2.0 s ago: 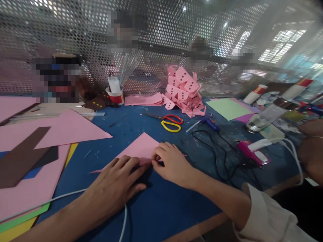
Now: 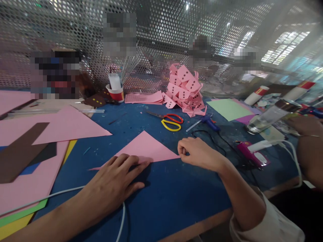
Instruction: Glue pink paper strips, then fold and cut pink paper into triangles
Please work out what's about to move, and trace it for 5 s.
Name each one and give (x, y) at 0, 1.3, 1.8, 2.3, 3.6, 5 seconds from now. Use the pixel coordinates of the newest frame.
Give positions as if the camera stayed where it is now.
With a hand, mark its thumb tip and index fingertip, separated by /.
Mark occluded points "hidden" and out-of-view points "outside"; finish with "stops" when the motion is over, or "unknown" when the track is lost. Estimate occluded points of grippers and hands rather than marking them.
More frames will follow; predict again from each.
left hand: (143, 181)/(152, 162) (139, 183)/(142, 168) (132, 182)/(134, 169) (125, 185)/(128, 169) (114, 186)/(118, 169) (111, 164)/(103, 168)
right hand: (185, 154)/(183, 156) (157, 161)/(154, 163) stops

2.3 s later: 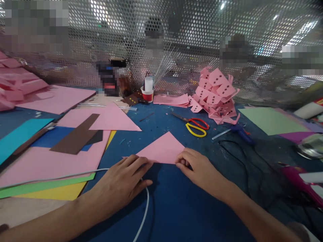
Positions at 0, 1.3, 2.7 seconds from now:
left hand: (150, 179)/(153, 164) (141, 177)/(145, 162) (140, 156)/(133, 158)

